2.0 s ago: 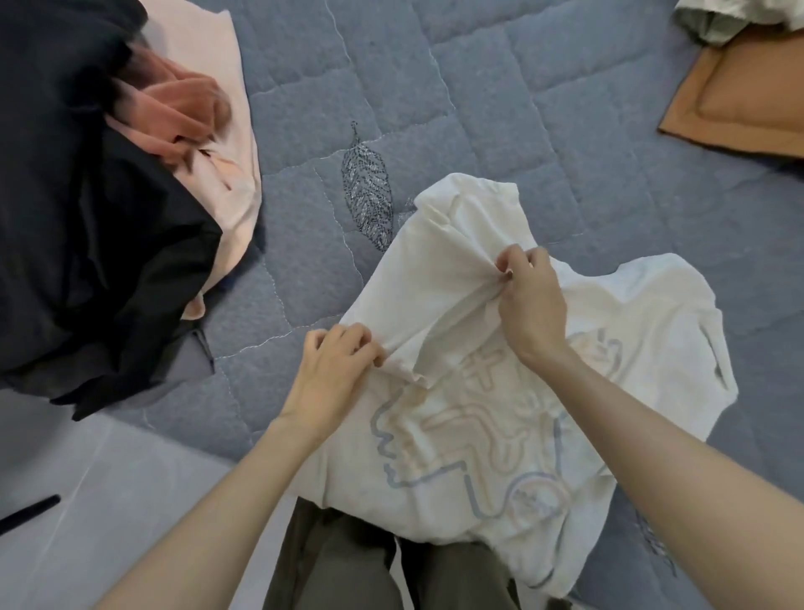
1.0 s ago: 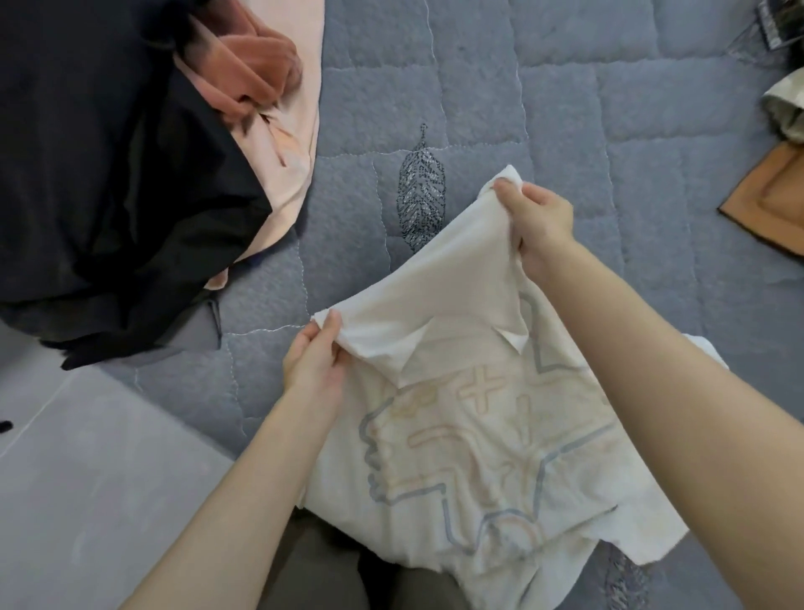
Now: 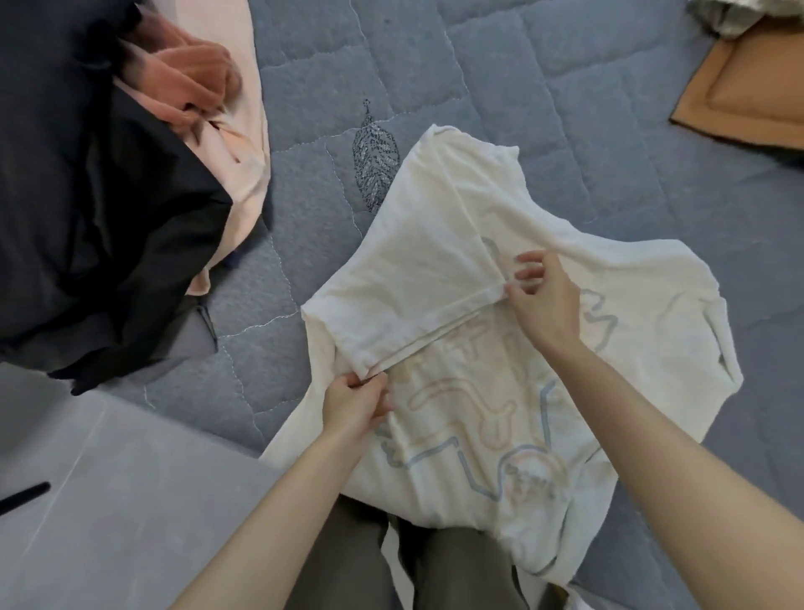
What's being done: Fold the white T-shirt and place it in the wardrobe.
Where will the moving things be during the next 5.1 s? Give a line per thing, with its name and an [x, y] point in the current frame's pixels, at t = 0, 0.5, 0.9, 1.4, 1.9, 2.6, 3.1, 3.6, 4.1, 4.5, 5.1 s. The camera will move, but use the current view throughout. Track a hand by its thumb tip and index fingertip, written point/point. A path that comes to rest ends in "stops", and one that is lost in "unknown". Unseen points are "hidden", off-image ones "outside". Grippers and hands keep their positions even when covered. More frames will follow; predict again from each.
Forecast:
white printed T-shirt: [490, 358] [491, 358] [535, 351] [590, 386] [625, 408] [521, 369] [514, 353] [507, 360] [527, 376] [515, 353] [510, 348]
left hand: [383, 375]/[381, 378] [532, 373]/[536, 376] [698, 388]/[697, 378] [733, 374]/[729, 361] [768, 357]/[779, 369] [593, 334]/[581, 331] [596, 387]/[558, 391] [561, 443]/[545, 454] [581, 310]/[548, 293] [547, 286]/[546, 291] [549, 208]/[551, 191]
right hand: [512, 284]/[518, 261] [706, 422]/[710, 397] [664, 421]/[670, 413] [712, 439]/[727, 457] [737, 489]/[783, 494] [642, 450]/[662, 430] [630, 457]/[649, 462] [671, 517]/[659, 484] [726, 347]/[718, 307] [701, 275]/[698, 284] [657, 229]/[652, 231]

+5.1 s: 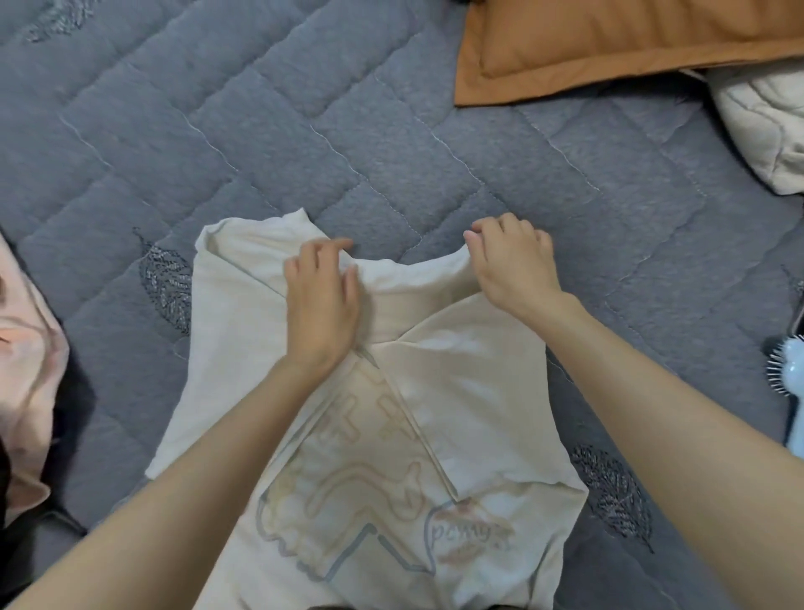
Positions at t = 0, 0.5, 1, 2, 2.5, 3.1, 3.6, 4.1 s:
white printed T-shirt: [371, 421] [373, 409] [367, 410] [373, 526] [370, 522] [373, 506] [371, 337] [368, 380]
left hand: [346, 265]/[346, 243] [279, 216]/[274, 214] [293, 310]/[262, 211] [181, 588]/[222, 548] [240, 456]/[263, 409] [261, 374]/[253, 355] [178, 105]/[180, 83] [219, 365]/[237, 354]
right hand: [474, 231]/[481, 227] [504, 237]/[492, 228] [450, 311]/[505, 214] [516, 576]/[488, 538] [475, 467]/[457, 418] [504, 395]/[517, 392] [554, 167]/[561, 155] [517, 391]/[520, 377]

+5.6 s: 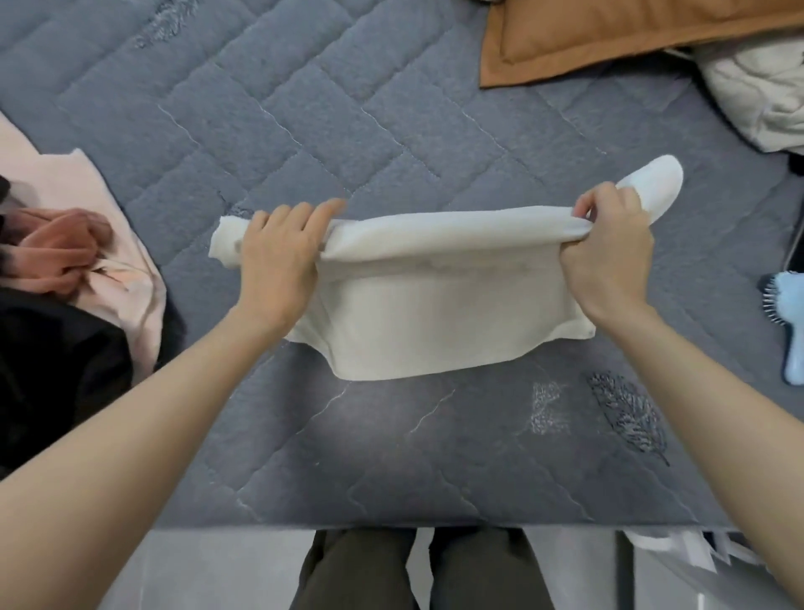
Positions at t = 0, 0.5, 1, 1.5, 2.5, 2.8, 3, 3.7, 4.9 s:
white printed T-shirt: [446, 283] [436, 339] [439, 334] [438, 331] [510, 297] [483, 354] [494, 334] [491, 278] outside
left hand: [291, 245]/[327, 201] [321, 397]/[338, 362] [451, 288]/[440, 271] [440, 265]/[435, 273] [431, 342]/[425, 345] [403, 426]/[402, 431] [422, 370]/[421, 372] [462, 236]/[445, 224] outside
right hand: [589, 238]/[578, 215] [551, 397]/[572, 382] [445, 375]/[445, 376] [443, 347]/[448, 342] [530, 384]/[542, 356] [497, 464]/[508, 443] [521, 408]/[534, 392] [543, 268]/[546, 272] [232, 604]/[252, 592]

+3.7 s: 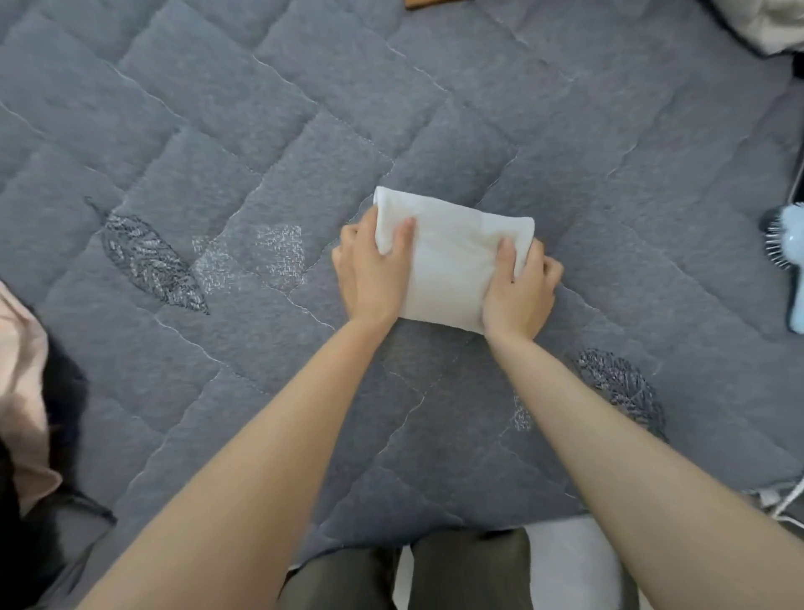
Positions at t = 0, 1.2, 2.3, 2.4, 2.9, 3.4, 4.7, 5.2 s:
white printed T-shirt: [450, 262] outside hidden hidden hidden hidden hidden hidden
left hand: [406, 217]/[385, 202] outside unknown
right hand: [510, 242]/[515, 243] outside unknown

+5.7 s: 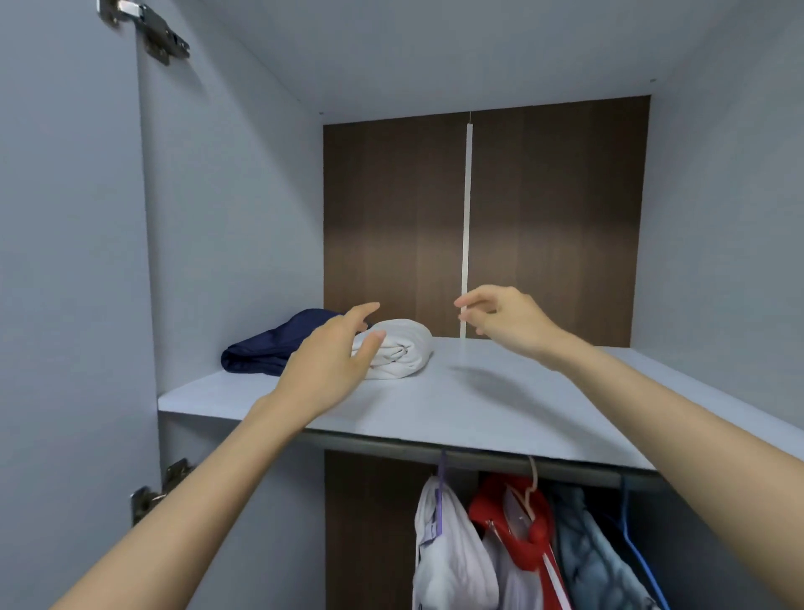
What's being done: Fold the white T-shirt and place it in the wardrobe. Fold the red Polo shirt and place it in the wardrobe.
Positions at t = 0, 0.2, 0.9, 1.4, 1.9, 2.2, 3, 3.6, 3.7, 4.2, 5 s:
right hand: [466, 310]/[452, 305] [457, 332]/[441, 325] unknown

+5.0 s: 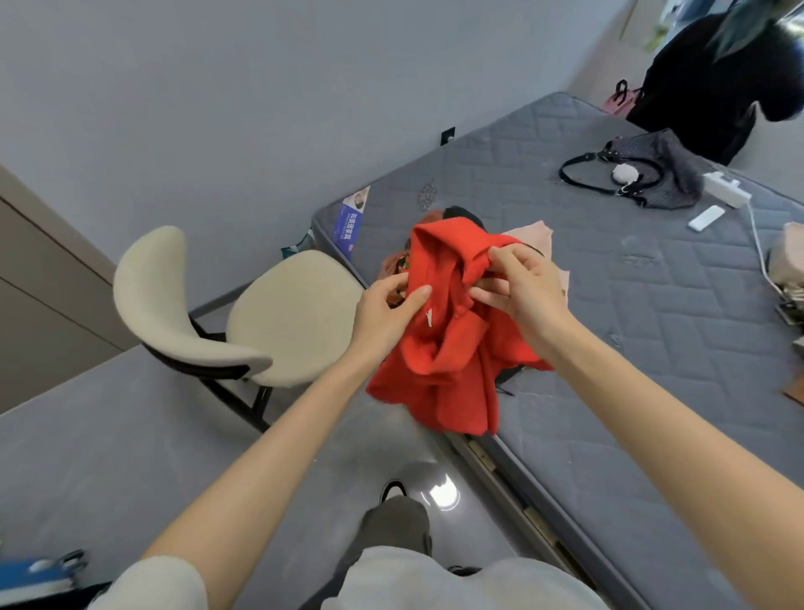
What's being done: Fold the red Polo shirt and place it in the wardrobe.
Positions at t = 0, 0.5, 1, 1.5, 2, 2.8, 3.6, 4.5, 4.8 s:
red polo shirt: [455, 327] [506, 446] [445, 507] [469, 443] [467, 511] [569, 601] outside [714, 452] [666, 464]
left hand: [426, 290]/[426, 282] [506, 365]/[531, 357] [391, 381]/[398, 373] [414, 475]/[407, 391] [378, 430]/[377, 415] [504, 466]/[511, 470] [686, 457]/[682, 457] [651, 362]/[653, 352] [602, 395]/[570, 375]
right hand: [487, 251]/[490, 266] [531, 431]/[541, 371] [492, 396]/[484, 393] [513, 348]/[500, 351] [533, 449]/[537, 440] outside outside [795, 461]/[791, 453] [704, 437]/[697, 426]

